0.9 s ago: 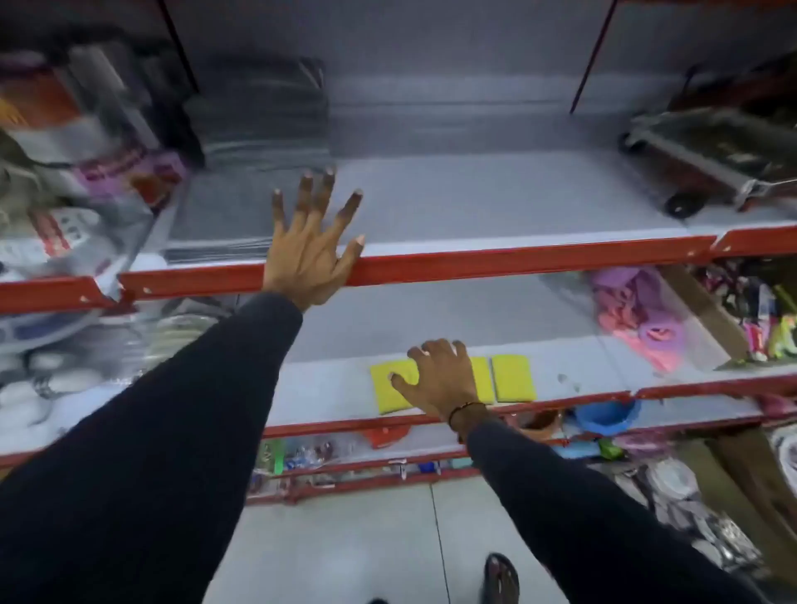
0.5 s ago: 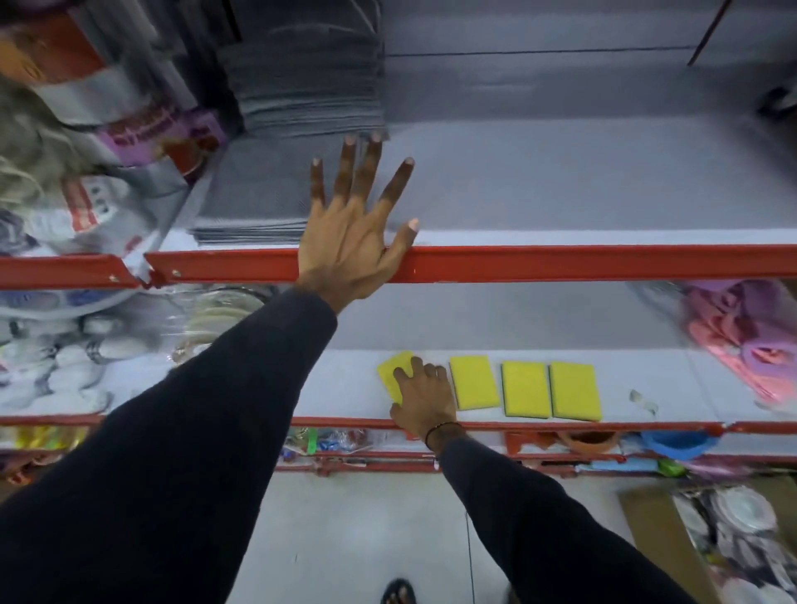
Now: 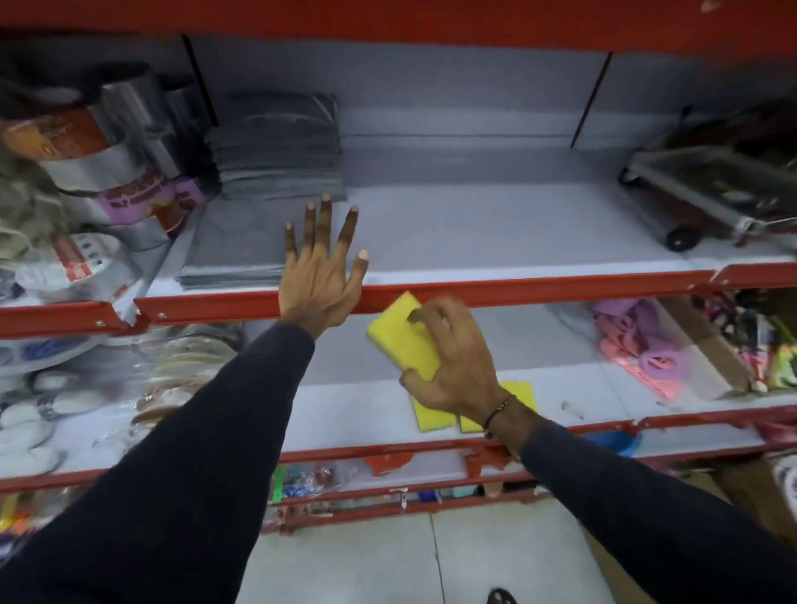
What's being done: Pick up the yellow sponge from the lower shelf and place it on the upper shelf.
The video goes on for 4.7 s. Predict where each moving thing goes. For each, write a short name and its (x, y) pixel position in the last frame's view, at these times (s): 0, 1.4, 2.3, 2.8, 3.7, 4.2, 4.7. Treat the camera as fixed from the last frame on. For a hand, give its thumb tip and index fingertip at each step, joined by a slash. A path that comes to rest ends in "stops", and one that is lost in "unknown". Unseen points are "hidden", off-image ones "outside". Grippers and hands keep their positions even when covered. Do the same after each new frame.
yellow sponge: (406, 336) (418, 260) stops
yellow sponge: (433, 410) (470, 282) (483, 256) stops
yellow sponge: (473, 421) (473, 421) (448, 403) (482, 306) (541, 255) stops
yellow sponge: (519, 400) (519, 400) (519, 400) (517, 400) (512, 400) (602, 308) (592, 250)
left hand: (361, 250)/(346, 204) (361, 253)/(347, 211) (357, 258)/(348, 215) (358, 259)/(349, 214) (356, 260)/(345, 217) (360, 263)/(350, 224) (450, 273)/(416, 228)
right hand: (409, 361)/(418, 316) (462, 296)/(477, 270) (435, 428)/(446, 405) (467, 335)/(489, 305) (499, 421)/(515, 399) (585, 337)/(614, 312) (576, 242)/(584, 242)

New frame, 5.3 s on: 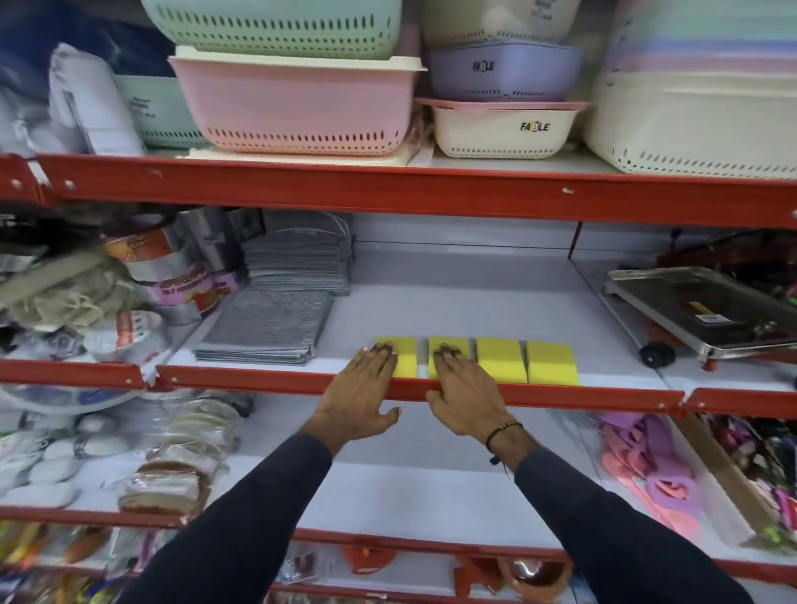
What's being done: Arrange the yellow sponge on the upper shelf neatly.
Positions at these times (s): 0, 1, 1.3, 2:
yellow sponge: (501, 360) (491, 360) (481, 361) (480, 362)
yellow sponge: (552, 364) (552, 364) (552, 364) (528, 365)
right hand: (432, 388)/(440, 349) (466, 385)/(495, 355) (454, 380)/(483, 353) (464, 379)/(498, 344)

